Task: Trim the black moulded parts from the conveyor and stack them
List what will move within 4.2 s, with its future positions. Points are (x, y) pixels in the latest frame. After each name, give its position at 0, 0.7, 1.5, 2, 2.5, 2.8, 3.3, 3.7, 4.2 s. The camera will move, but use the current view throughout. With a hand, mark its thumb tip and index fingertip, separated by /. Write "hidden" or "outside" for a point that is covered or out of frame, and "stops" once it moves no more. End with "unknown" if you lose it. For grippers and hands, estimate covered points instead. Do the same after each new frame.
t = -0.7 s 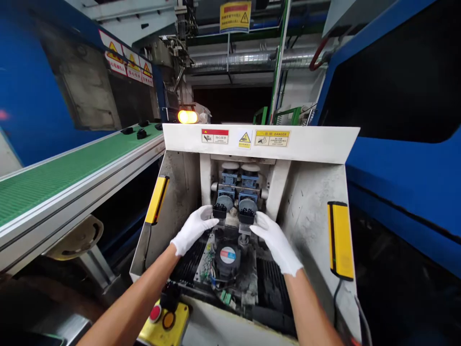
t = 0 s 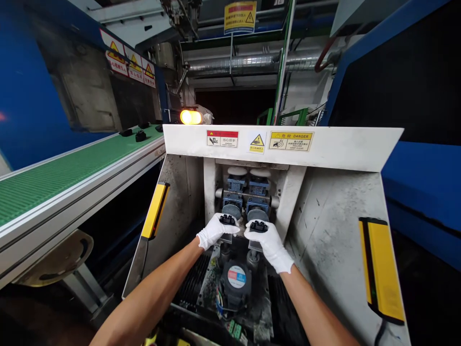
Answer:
black moulded plastic part: (228, 220) (228, 219) (224, 210) outside hidden hidden hidden hidden hidden
black moulded plastic part: (258, 227) (258, 226) (259, 327) outside hidden hidden hidden hidden hidden
black moulded plastic part: (144, 316) (144, 316) (144, 316) (144, 316) (144, 316) (144, 316) (152, 313) (225, 214) (231, 215)
black moulded plastic part: (164, 328) (164, 328) (164, 328) (164, 328) (164, 328) (164, 328) (174, 329) (254, 218) (255, 220)
left hand: (242, 231)/(237, 228) (240, 232)/(237, 227) (237, 215)/(235, 212) outside unknown
right hand: (244, 234)/(247, 227) (245, 235)/(248, 227) (253, 327)/(246, 312) unknown

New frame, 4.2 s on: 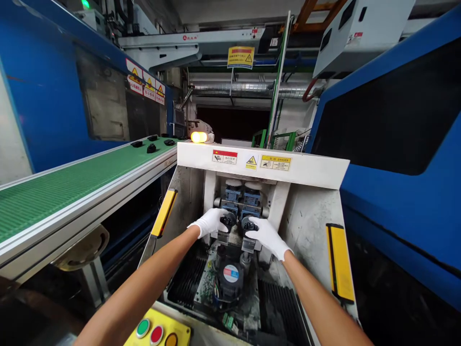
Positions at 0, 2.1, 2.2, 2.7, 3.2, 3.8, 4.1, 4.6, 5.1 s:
left hand: (225, 232)/(231, 217) outside/(142, 330) outside/(141, 335) unknown

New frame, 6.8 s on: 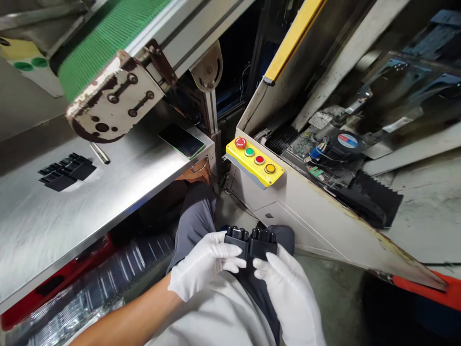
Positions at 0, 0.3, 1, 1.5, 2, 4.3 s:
black moulded plastic part: (236, 243) (182, 245) (169, 245) (261, 231) (223, 214) (232, 222)
black moulded plastic part: (263, 245) (209, 194) (125, 175) stops
orange air blow gun: (431, 296) (456, 302) outside outside hidden (289, 260)
left hand: (245, 252)/(242, 247) (192, 265)/(196, 254) (186, 253)/(191, 241) (272, 251)/(272, 234) (226, 224)/(231, 217) (236, 229)/(238, 225)
right hand: (261, 252)/(256, 247) (203, 203)/(207, 193) (214, 215)/(209, 211) outside unknown

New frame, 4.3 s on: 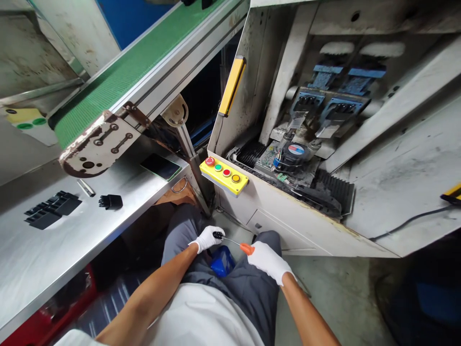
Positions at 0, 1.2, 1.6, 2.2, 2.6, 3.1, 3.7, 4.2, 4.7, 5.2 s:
black moulded plastic part: (218, 235) (217, 242) (217, 240) (224, 264) (221, 266) (223, 260) (217, 253) stops
orange air blow gun: (250, 250) (360, 256) stops
left hand: (222, 241)/(224, 237) (232, 253)/(234, 240) (227, 247)/(232, 242) (230, 273)/(235, 255) (227, 276)/(234, 256) (228, 265)/(236, 254) (224, 263)/(232, 246) (216, 259)/(233, 244) (228, 261)/(235, 243) (226, 261)/(234, 243)

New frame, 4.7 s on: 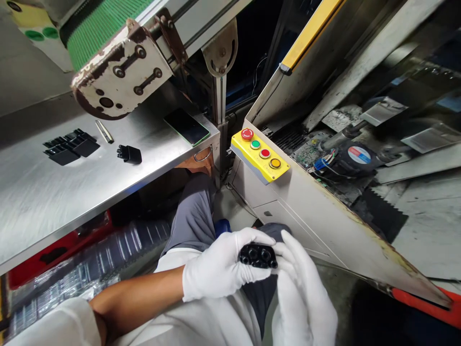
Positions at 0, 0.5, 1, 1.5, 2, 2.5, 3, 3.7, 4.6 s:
black moulded plastic part: (257, 256) (258, 256) (256, 252) (257, 255) (258, 254) (255, 249) (254, 253) (256, 249) (251, 263)
left hand: (275, 276)/(273, 246) (275, 278)/(273, 246) (273, 270)/(269, 243) (273, 274)/(270, 246) (272, 275)/(273, 244) (269, 268)/(267, 241) (274, 273)/(268, 245) (269, 254)/(269, 287) (249, 258)/(263, 230)
right hand: (286, 263)/(285, 235) (277, 261)/(283, 234) (259, 245)/(279, 225) (299, 259)/(289, 226) (262, 245)/(281, 222) (263, 242)/(281, 221) (291, 260)/(288, 229) (274, 253)/(262, 241) (259, 262)/(264, 265)

